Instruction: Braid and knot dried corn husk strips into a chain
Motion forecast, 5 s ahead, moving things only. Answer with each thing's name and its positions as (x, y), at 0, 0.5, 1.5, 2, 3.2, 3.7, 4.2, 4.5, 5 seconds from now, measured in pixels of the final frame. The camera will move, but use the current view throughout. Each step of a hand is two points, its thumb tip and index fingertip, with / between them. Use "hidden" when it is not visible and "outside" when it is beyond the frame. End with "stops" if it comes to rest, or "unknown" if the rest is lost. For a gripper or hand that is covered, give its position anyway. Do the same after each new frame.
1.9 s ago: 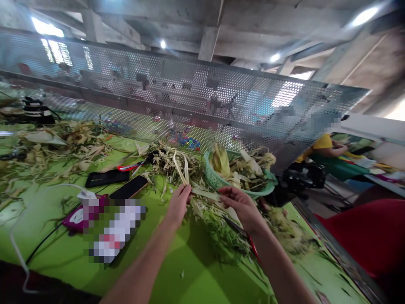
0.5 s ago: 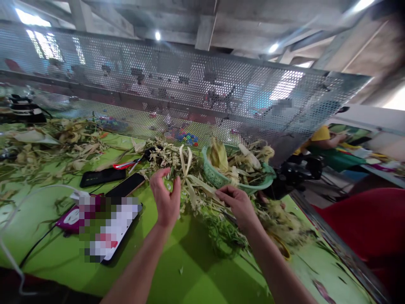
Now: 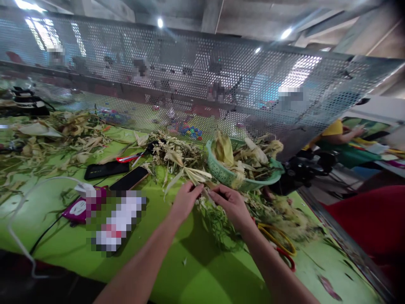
knotted corn husk strips: (192, 178) (207, 185) (200, 179) (214, 191) (194, 180) (203, 186) (200, 181) (204, 179) (206, 180)
left hand: (204, 185)/(203, 189) (211, 193)/(212, 196) (209, 189)/(208, 193) unknown
right hand: (209, 192)/(209, 197) (212, 197)/(211, 199) (209, 194)/(208, 194) (209, 193)/(214, 199) (206, 167)/(203, 159) (206, 183)/(207, 183) (217, 179)/(215, 180) (228, 171)/(226, 163) (215, 174)/(218, 178)

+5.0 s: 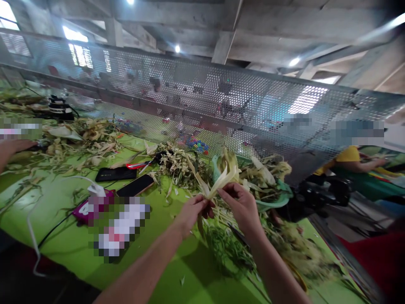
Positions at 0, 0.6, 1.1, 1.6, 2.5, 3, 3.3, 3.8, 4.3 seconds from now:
knotted corn husk strips: (210, 194) (201, 191) (206, 191) (211, 194) (203, 191) stops
left hand: (211, 198)/(213, 206) (201, 191)/(201, 194) (204, 191)/(205, 198) (210, 203)/(211, 205) (204, 190)/(207, 197) (203, 190)/(206, 195) (203, 190)/(205, 198) (201, 191)/(209, 195) (203, 190)/(207, 192)
right hand: (219, 189)/(222, 194) (211, 207)/(216, 209) (217, 194)/(215, 189) (208, 198)/(206, 199) (210, 193)/(206, 187) (211, 194)/(204, 187) (210, 195)/(204, 188) (207, 197)/(203, 193) (207, 196)/(203, 191)

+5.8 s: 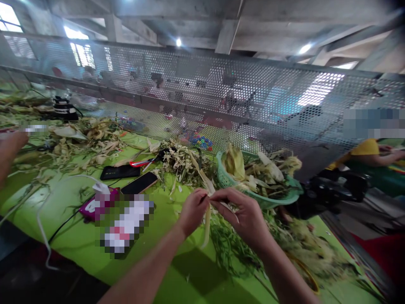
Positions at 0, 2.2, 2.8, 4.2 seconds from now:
right hand: (214, 201)/(211, 201) (214, 191)/(214, 192) (205, 197)/(210, 197) (214, 192)/(215, 192)

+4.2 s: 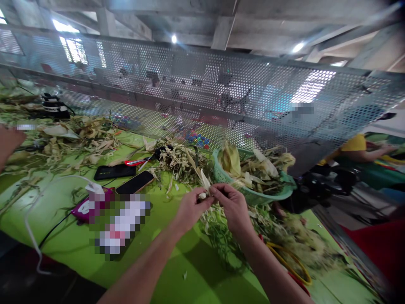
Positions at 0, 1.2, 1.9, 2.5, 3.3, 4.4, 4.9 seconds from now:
knotted corn husk strips: (205, 193) (201, 193) (203, 190) (202, 194) (203, 194) (203, 197) (200, 203)
left hand: (216, 197)/(214, 201) (208, 195)/(202, 201) (205, 194)/(201, 197) (210, 197)/(205, 200) (205, 202)/(202, 206) (209, 207)/(206, 211) unknown
right hand: (211, 189)/(211, 189) (208, 194)/(210, 196) (224, 181)/(225, 183) (208, 198)/(206, 200) (209, 198)/(211, 204) (211, 198)/(203, 193) (208, 206)/(197, 200)

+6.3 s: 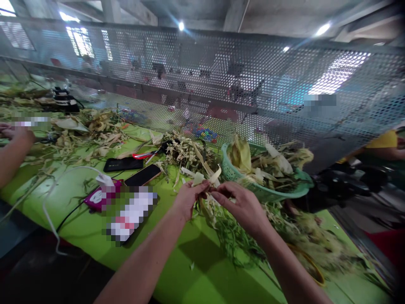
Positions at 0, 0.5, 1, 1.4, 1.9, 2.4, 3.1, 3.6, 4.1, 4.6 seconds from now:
knotted corn husk strips: (206, 186) (208, 185) (216, 190) (204, 181) (207, 180) (202, 182) (217, 188) (210, 185) (209, 182) (212, 179)
left hand: (210, 181)/(207, 184) (211, 182)/(206, 184) (224, 194)/(221, 193) (203, 179)/(207, 180) (212, 181)/(215, 182) (204, 175)/(208, 180) (222, 187)/(218, 199) (208, 176)/(207, 189) (207, 176)/(209, 185) (219, 184)/(216, 190)
right hand: (215, 193)/(217, 196) (223, 187)/(223, 194) (226, 181)/(227, 186) (223, 186)/(223, 184) (208, 196)/(211, 202) (206, 212)/(211, 217) (222, 183)/(225, 186) (219, 189)/(222, 193) (216, 184)/(212, 184) (215, 175)/(215, 175)

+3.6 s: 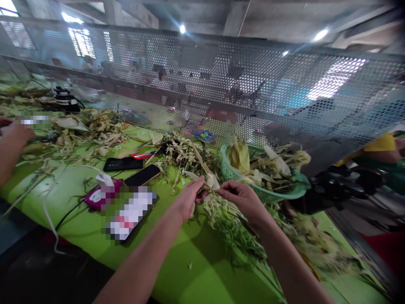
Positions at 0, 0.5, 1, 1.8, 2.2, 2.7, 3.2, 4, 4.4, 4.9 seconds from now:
knotted corn husk strips: (209, 185) (208, 182) (211, 179) (234, 195) (224, 177) (208, 177) (208, 180) (191, 172) (200, 171) (206, 174)
left hand: (207, 176)/(206, 189) (206, 176)/(208, 185) (218, 184)/(215, 190) (247, 204)/(241, 212) (219, 173)/(228, 176) (210, 172)/(212, 172) (213, 177)/(216, 183) (197, 163)/(204, 164) (200, 166)/(202, 163) (210, 174)/(208, 170)
right hand: (218, 189)/(221, 193) (215, 184)/(211, 185) (214, 176)/(214, 175) (228, 181)/(227, 184) (241, 171)/(237, 165) (218, 178)/(218, 178) (144, 233)/(136, 235) (192, 186)/(192, 182) (205, 179)/(207, 180) (210, 178)/(212, 181)

